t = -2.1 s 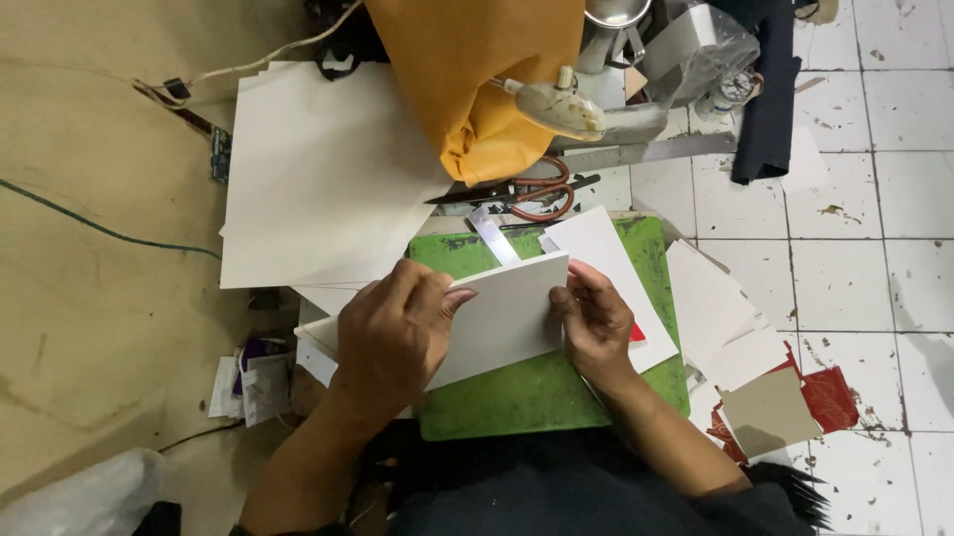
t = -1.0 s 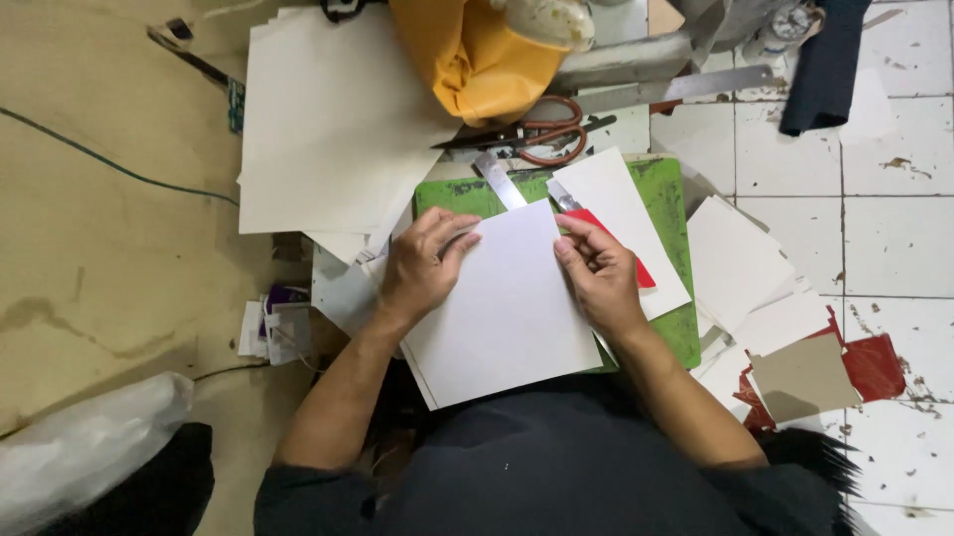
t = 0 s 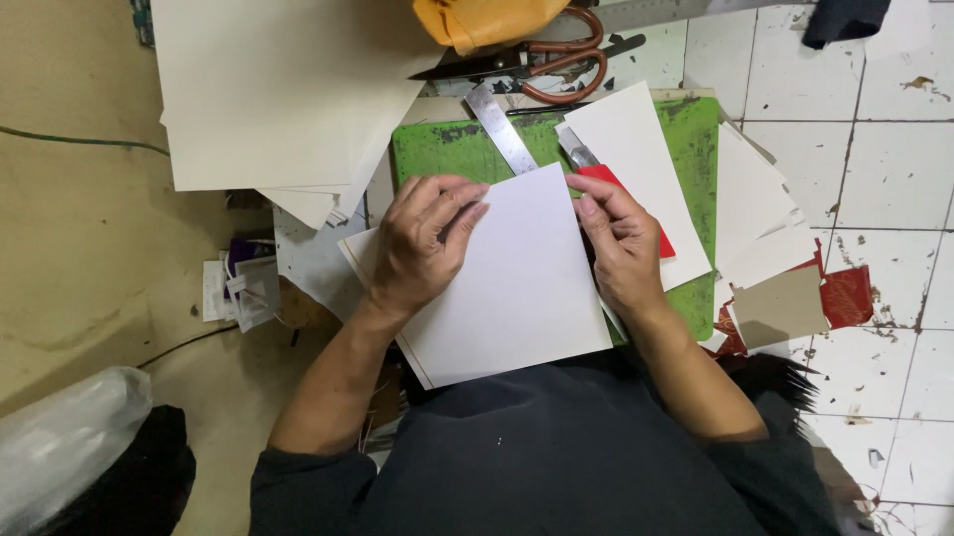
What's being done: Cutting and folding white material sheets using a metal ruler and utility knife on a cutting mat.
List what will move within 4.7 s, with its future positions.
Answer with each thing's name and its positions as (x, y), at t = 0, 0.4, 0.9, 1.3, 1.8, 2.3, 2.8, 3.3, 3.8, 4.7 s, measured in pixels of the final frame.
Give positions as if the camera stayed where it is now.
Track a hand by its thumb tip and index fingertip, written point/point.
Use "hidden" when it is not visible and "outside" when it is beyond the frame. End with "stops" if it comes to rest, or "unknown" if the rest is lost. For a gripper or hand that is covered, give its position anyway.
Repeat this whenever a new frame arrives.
stack of square white sheets: (486, 277) (483, 276) (444, 281) (433, 282) (437, 277) (444, 276) (441, 283) (444, 278) stops
short steel ruler: (508, 140) (508, 140) (508, 140) (508, 140) (539, 188) (556, 225) (574, 251) (528, 243) stops
rubber band: (408, 351) (411, 355) (348, 291) (354, 313) (357, 316) (360, 317) (324, 255) (363, 313) stops
left hand: (483, 205)/(485, 192) (422, 215)/(409, 187) (354, 297)/(317, 266) (342, 286)/(309, 260) (342, 290)/(306, 265) (360, 304)/(321, 278) (400, 275)/(367, 247) (487, 205)/(479, 176) (485, 210)/(495, 176) (488, 207)/(495, 174)
right hand: (588, 196)/(572, 178) (565, 208)/(567, 183) (537, 208)/(538, 189) (516, 228)/(513, 189) (583, 304)/(594, 267) (606, 351)/(625, 331) (609, 374)/(628, 331) (569, 358)/(571, 329) stops

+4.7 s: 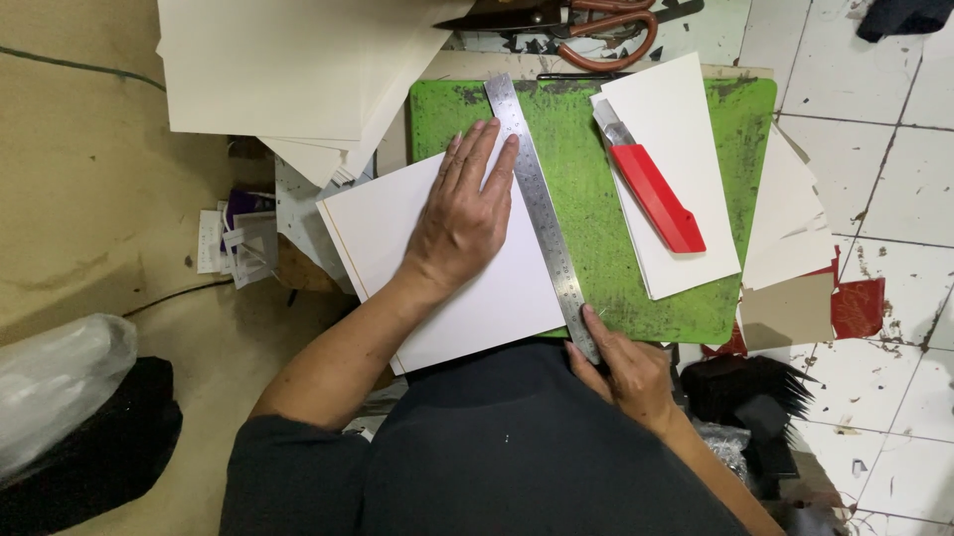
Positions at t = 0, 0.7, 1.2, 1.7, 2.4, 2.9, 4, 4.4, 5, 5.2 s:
red utility knife: (653, 183) (653, 183) (653, 183) (653, 183) (653, 183) (653, 183) (582, 190) (563, 180) (570, 209) (586, 261)
left hand: (503, 182)/(515, 146) (502, 182)/(515, 144) (503, 181)/(516, 143) (502, 180)/(515, 144) (563, 266)/(513, 145) (560, 270)/(515, 146) (563, 250)/(517, 154) (529, 225)/(514, 148) (538, 228)/(517, 151) (556, 258)/(517, 155)
right hand: (576, 347)/(580, 313) (575, 346)/(580, 312) (574, 345)/(581, 312) (574, 344)/(581, 310) (576, 349)/(577, 307) (574, 349)/(577, 306) (586, 228)/(584, 173) (535, 235)/(559, 152) (577, 256)/(561, 186) (599, 309)/(583, 246)

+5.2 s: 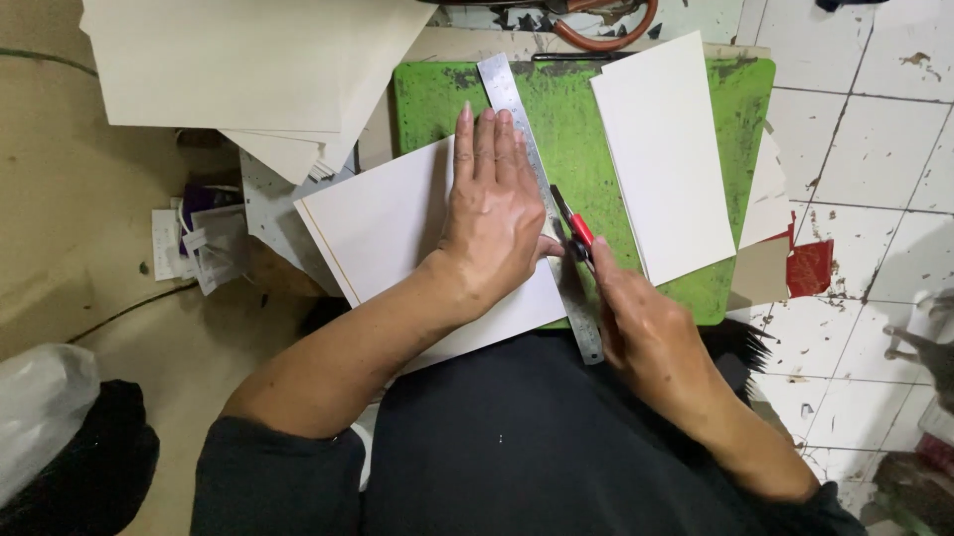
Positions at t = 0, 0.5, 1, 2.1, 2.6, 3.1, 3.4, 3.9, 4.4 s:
red utility knife: (589, 250) (635, 285) (566, 152) (590, 194) (560, 167) (613, 297) (573, 173) (578, 232) (622, 231)
left hand: (560, 249)/(518, 143) (568, 252)/(522, 133) (550, 236)/(520, 141) (558, 242)/(520, 138) (546, 224)/(524, 141) (569, 254)/(520, 133) (562, 241)/(519, 144) (547, 240)/(521, 146) (562, 253)/(517, 144)
right hand: (610, 302)/(594, 239) (650, 354)/(652, 277) (582, 197)/(567, 131) (610, 243)/(595, 177) (585, 217)/(562, 156) (663, 374)/(626, 294) (589, 218)/(571, 154) (593, 293)/(584, 227) (638, 299)/(631, 230)

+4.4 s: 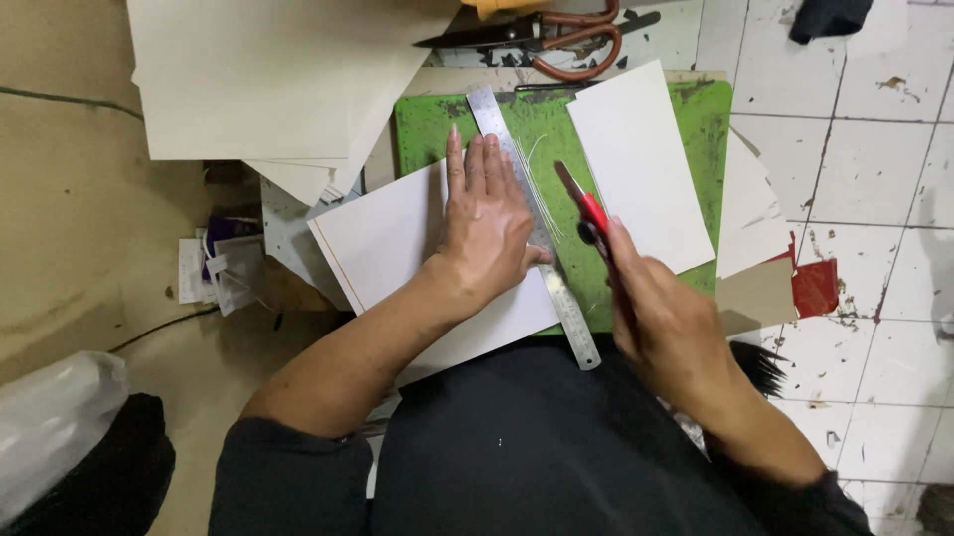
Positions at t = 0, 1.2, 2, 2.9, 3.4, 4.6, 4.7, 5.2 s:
red utility knife: (601, 225) (564, 189) (603, 291) (594, 280) (547, 169) (554, 177) (553, 180) (575, 245)
left hand: (553, 257)/(507, 159) (554, 251)/(509, 160) (560, 259)/(510, 151) (554, 253)/(509, 159) (530, 238)/(508, 159) (539, 249)/(510, 159) (537, 247)/(510, 158) (553, 245)/(507, 155)
right hand: (622, 290)/(609, 224) (581, 237)/(563, 177) (634, 362)/(609, 286) (615, 349)/(591, 282) (558, 232)/(540, 168) (564, 235)/(547, 173) (565, 244)/(550, 181) (597, 314)/(578, 249)

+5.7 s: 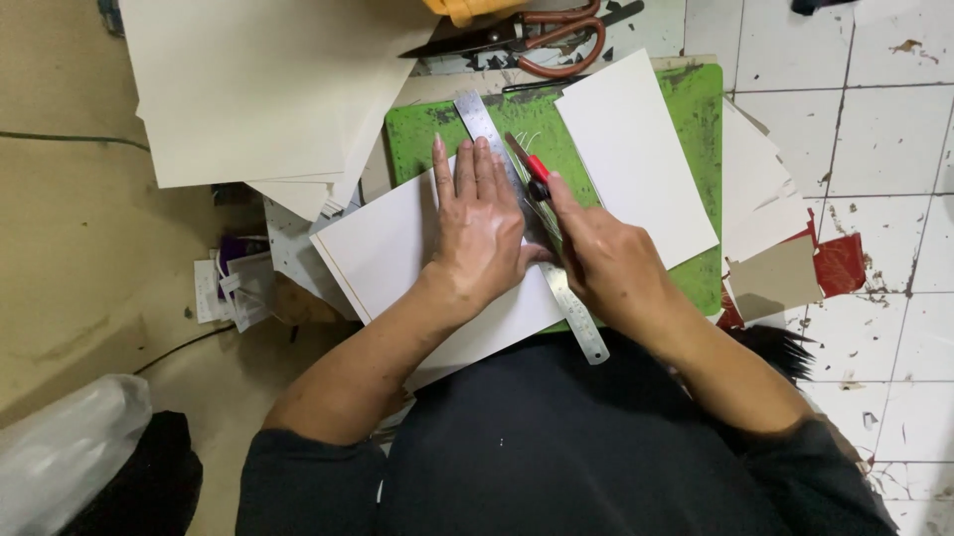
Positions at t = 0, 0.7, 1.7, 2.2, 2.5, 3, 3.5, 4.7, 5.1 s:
stack of square white sheets: (443, 265) (440, 262) (456, 264) (448, 284) (435, 287) (425, 275) (422, 273) (531, 274) (550, 286)
short steel ruler: (532, 228) (529, 224) (587, 186) (597, 195) stops
red utility knife: (547, 183) (565, 243) (627, 271) (619, 266) stops
rubber band: (362, 305) (362, 305) (380, 331) (381, 347) (381, 358) (381, 381) (364, 383) (398, 229) (412, 211)
left hand: (548, 250)/(497, 159) (547, 246)/(495, 159) (483, 227)/(447, 148) (442, 232)/(427, 220) (426, 240)/(412, 227) (419, 208)/(404, 195) (429, 202)/(415, 190) (397, 212)/(398, 220) (403, 205)/(401, 196)
right hand: (566, 229)/(547, 172) (596, 301)/(570, 241) (628, 304)/(644, 265) (573, 309)/(580, 268) (537, 299)/(531, 260) (527, 276)/(516, 230) (525, 271)/(517, 216) (609, 243)/(616, 230) (639, 269)/(645, 253)

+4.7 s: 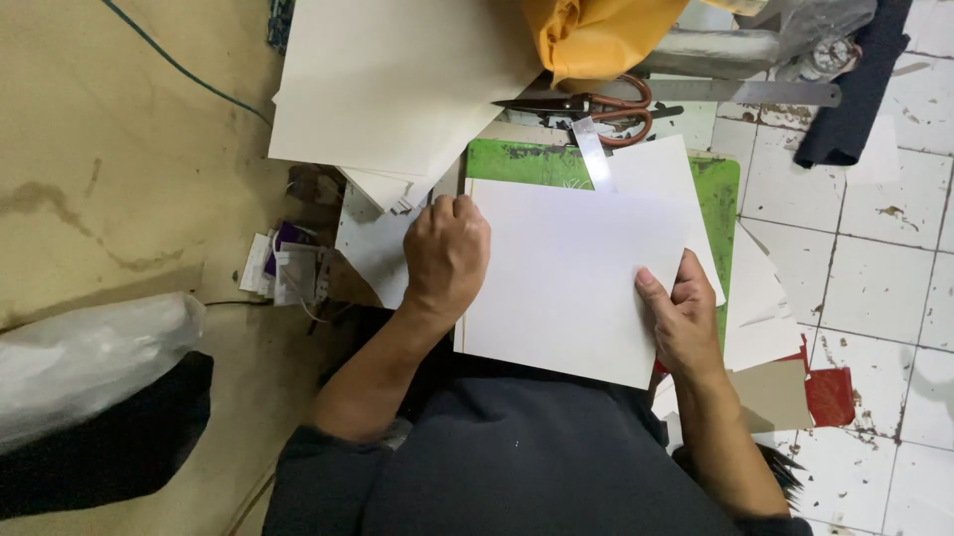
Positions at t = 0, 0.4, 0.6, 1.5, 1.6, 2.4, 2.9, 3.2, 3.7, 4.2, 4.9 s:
stack of square white sheets: (569, 283) (585, 294) (631, 271) (836, 356) (827, 368) (623, 281) (592, 234) (545, 241) (509, 255) stops
stack of narrow white sheets: (665, 179) (665, 179) (665, 179) (665, 179) (665, 179) (665, 179) (665, 179) (665, 179) (665, 179) (665, 179) (684, 219)
rubber band: (468, 223) (483, 212) (489, 203) (602, 242) (602, 242) hidden hidden hidden hidden hidden hidden
square cream sheet: hidden hidden hidden hidden hidden hidden (719, 318) outside (772, 283) stops
left hand: (465, 214)/(465, 220) (473, 209)/(473, 201) (475, 206)/(475, 200) (693, 326)/(708, 253) (728, 383)/(757, 277) (550, 254)/(539, 210) (488, 221)/(485, 218) (475, 221)/(473, 211) (441, 236)/(435, 228) (429, 237)/(425, 234) (436, 237)/(432, 231)
right hand: (642, 263)/(648, 256) (663, 292)/(668, 282) (716, 300)/(729, 288) (945, 385)/(943, 333) (888, 368)/(861, 305) (706, 321)/(700, 281) (804, 342)/(808, 315) outside (888, 357)/(890, 366) (762, 273)/(776, 251) (674, 241)/(689, 227)

